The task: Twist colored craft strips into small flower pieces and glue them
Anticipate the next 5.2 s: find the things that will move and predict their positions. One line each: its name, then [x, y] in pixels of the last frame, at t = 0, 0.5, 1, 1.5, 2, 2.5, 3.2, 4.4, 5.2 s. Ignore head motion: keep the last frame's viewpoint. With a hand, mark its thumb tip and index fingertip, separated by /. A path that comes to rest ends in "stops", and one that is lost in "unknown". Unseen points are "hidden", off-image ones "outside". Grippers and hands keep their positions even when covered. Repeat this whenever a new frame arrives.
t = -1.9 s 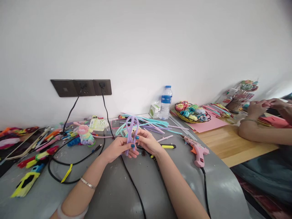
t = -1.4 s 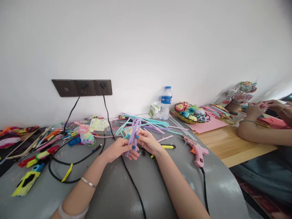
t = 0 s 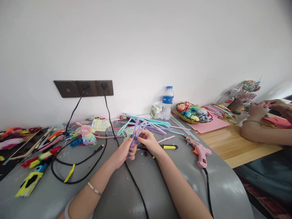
bundle of purple pipe cleaners: [136, 131] [139, 130] [140, 131] [142, 132] [132, 129] [130, 125] [136, 130] [140, 135] [140, 133]
yellow and black wire cutters: [164, 149] [164, 149] [164, 149] [164, 149] [164, 149] [164, 149] [171, 152] [164, 151] [181, 147]
left hand: [136, 135]/[135, 144] [137, 142]/[135, 148] [135, 142]/[133, 149] [136, 143]/[134, 151] [134, 136]/[128, 144] [129, 132]/[124, 142] [136, 137]/[128, 147] [138, 145]/[128, 152] [136, 143]/[126, 150]
right hand: [134, 138]/[135, 136] [134, 137]/[135, 135] [141, 129]/[140, 135] [148, 125]/[145, 134] [153, 129]/[149, 131] [167, 166]/[162, 147] [188, 165]/[160, 157] [169, 157]/[156, 157] [186, 150]/[173, 152]

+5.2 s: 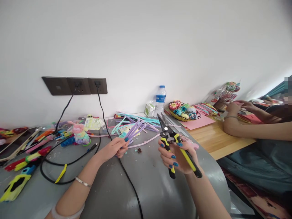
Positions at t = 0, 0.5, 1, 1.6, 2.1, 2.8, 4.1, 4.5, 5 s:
bundle of purple pipe cleaners: [134, 131] [135, 134] [137, 136] [121, 128] [122, 146] [118, 135] [122, 140] [125, 142] [126, 141]
yellow and black wire cutters: [172, 142] [161, 152] [158, 149] [164, 143] [157, 146] [155, 145] [151, 145] stops
left hand: [129, 140]/[119, 148] [130, 143]/[120, 151] [131, 143]/[121, 152] [118, 135]/[113, 141] [117, 149]/[118, 147] [121, 136]/[123, 136] [127, 142]/[126, 143] [127, 150]/[132, 136] [126, 147]/[133, 139]
right hand: [175, 144]/[164, 147] [170, 159]/[156, 165] [167, 156]/[153, 159] [161, 143]/[158, 142] [155, 150]/[157, 145] [154, 149]/[156, 142] [146, 124]/[141, 122] [145, 124]/[142, 124] [146, 118]/[142, 119]

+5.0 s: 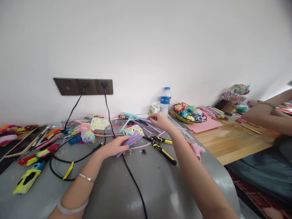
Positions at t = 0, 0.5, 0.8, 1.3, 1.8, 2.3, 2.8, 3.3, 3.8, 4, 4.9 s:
long purple pipe cleaners: [144, 119] [144, 114] [141, 131] [137, 122] [146, 123] [173, 136] [158, 156] [143, 129] [139, 135] [140, 137] [146, 144]
left hand: [132, 147]/[138, 140] [128, 142]/[132, 136] [123, 127]/[127, 129] [119, 123]/[121, 128] [127, 131]/[130, 136] [130, 136]/[131, 143] [128, 131]/[126, 135] [125, 129]/[123, 130] [137, 138]/[139, 140] [139, 141]/[141, 143] [144, 150]/[141, 156]
right hand: [151, 119]/[147, 120] [160, 120]/[157, 123] [155, 131]/[156, 137] [146, 135]/[145, 139] [157, 124]/[152, 124] [161, 125]/[156, 130] [144, 142]/[142, 140] [150, 143]/[149, 151] [139, 139]/[137, 142] [138, 140]/[139, 140] [145, 140]/[144, 141]

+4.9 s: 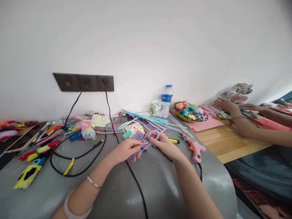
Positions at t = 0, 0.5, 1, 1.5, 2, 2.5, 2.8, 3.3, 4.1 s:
yellow and black wire cutters: [171, 142] [171, 142] [171, 142] [166, 143] [187, 137] [167, 143] [168, 142] [168, 141] [167, 144]
long purple pipe cleaners: [147, 141] [146, 140] [136, 127] [130, 123] [133, 124] [136, 127] [136, 127] [137, 127] [139, 127]
left hand: [145, 147]/[142, 154] [143, 143]/[139, 150] [131, 133]/[133, 138] [124, 130]/[128, 135] [126, 131]/[128, 136] [128, 134]/[130, 138] [128, 134]/[130, 136] [128, 133]/[130, 136] [129, 134]/[131, 138]
right hand: [146, 137]/[145, 139] [146, 137]/[147, 139] [160, 149]/[160, 137] [166, 149]/[164, 136] [184, 134]/[157, 135] [163, 144]/[150, 148] [167, 143]/[152, 145] [167, 143]/[153, 143] [166, 143]/[155, 145]

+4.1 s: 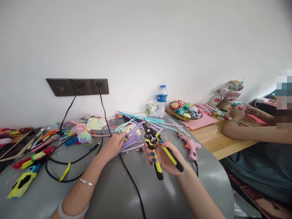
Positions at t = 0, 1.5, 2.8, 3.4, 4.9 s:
bundle of purple pipe cleaners: [130, 142] [128, 142] [124, 134] stops
yellow and black wire cutters: [155, 144] [146, 131] [146, 127] stops
long purple pipe cleaners: [135, 128] [131, 140] hidden hidden hidden
left hand: [125, 136]/[128, 140] [124, 147]/[126, 142] [119, 128]/[122, 134] [122, 129]/[120, 132] [118, 125]/[115, 125]
right hand: [160, 143]/[149, 145] [145, 135]/[148, 126] [123, 121]/[123, 124] [123, 124]/[123, 124] [121, 127]/[122, 127]

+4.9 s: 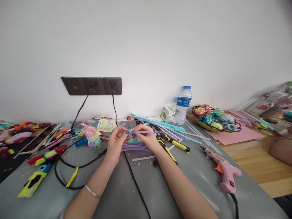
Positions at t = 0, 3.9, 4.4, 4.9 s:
short purple pipe cleaner pieces: [140, 132] [133, 128] [135, 123] [135, 122]
left hand: [130, 131]/[127, 131] [130, 129]/[132, 130] [130, 130]/[131, 129] [131, 129]/[131, 126]

